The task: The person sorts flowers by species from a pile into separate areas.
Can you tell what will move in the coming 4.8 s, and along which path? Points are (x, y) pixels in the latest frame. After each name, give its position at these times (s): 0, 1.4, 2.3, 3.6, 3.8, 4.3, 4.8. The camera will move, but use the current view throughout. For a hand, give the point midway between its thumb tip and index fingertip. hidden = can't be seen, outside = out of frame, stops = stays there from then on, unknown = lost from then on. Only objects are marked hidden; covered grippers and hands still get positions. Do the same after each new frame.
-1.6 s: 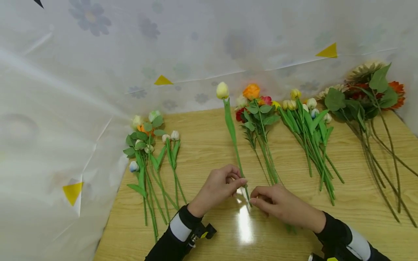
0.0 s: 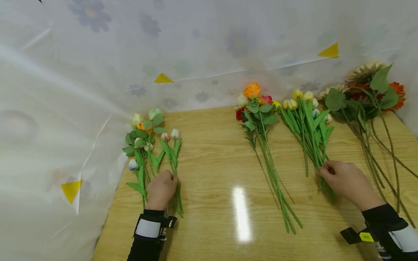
pink tulip: (172, 160) (254, 136) (313, 128) stops
white tulip: (176, 159) (176, 159) (178, 162) (223, 146) (244, 149) (277, 131) (319, 133)
left hand: (176, 181) (257, 177) (182, 186) (231, 176) (253, 180) (241, 174) (174, 166)
right hand: (325, 174) (256, 201) (322, 164) (265, 190) (258, 199) (283, 184) (317, 173)

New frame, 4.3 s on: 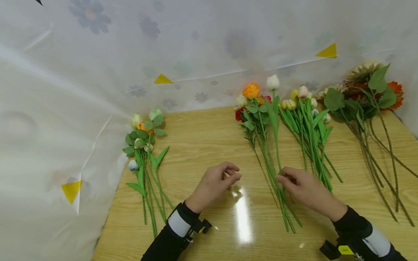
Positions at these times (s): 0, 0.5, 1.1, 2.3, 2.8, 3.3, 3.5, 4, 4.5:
white tulip: (276, 130) (317, 132) (317, 138) stops
cream tulip: (157, 170) (157, 170) (155, 171) (164, 153) (161, 161) (160, 158) (176, 161) (173, 171) (173, 171)
pale green rose: (149, 141) (149, 141) (149, 141) (168, 138) (173, 137) (159, 131) (162, 145) (151, 145) (152, 144)
left hand: (240, 173) (173, 166) (159, 185) (168, 161) (165, 159) (165, 156) (184, 165) (152, 175) (152, 175)
right hand: (282, 183) (316, 172) (317, 174) (312, 173) stops

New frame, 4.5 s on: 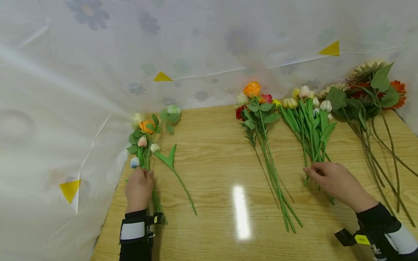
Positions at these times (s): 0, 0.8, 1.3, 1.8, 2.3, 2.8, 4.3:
cream tulip: (174, 170) (174, 170) (174, 170) (174, 169) (177, 162) (238, 151) (323, 137)
pale green rose: (152, 143) (227, 123) (246, 138) (251, 147) stops
left hand: (152, 174) (236, 161) (242, 167) (182, 177) (184, 171) (247, 174) (157, 185)
right hand: (313, 174) (264, 191) (274, 197) (278, 197) (276, 195) (253, 199) (325, 176)

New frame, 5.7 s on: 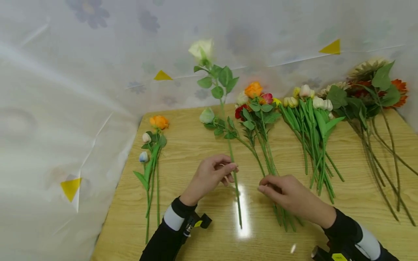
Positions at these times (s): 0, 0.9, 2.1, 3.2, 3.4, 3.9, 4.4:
cream rose: (224, 116) (258, 143) (254, 138) stops
blue and white tulip: (147, 183) (147, 183) (154, 164) (291, 136) (315, 131) (319, 135) (320, 136)
left hand: (237, 167) (189, 165) (162, 175) (221, 170) (197, 170) (162, 178) (159, 187)
right hand: (263, 189) (277, 190) (277, 191) (295, 170) (318, 161) (323, 166) (324, 164)

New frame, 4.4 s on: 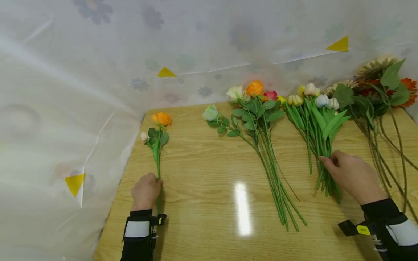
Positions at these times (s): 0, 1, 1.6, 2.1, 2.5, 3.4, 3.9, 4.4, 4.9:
orange rose: (159, 159) (235, 133) (265, 129) (267, 141) stops
pale pink tulip: (157, 160) (157, 160) (157, 160) (157, 160) (166, 162) (248, 144) (284, 130) (328, 130) (330, 132)
left hand: (162, 185) (246, 169) (227, 160) (166, 179) (165, 186) (258, 175) (247, 171) (215, 181) unknown
right hand: (329, 164) (258, 193) (273, 184) (284, 182) (282, 185) (259, 186) (289, 175) (328, 162) unknown

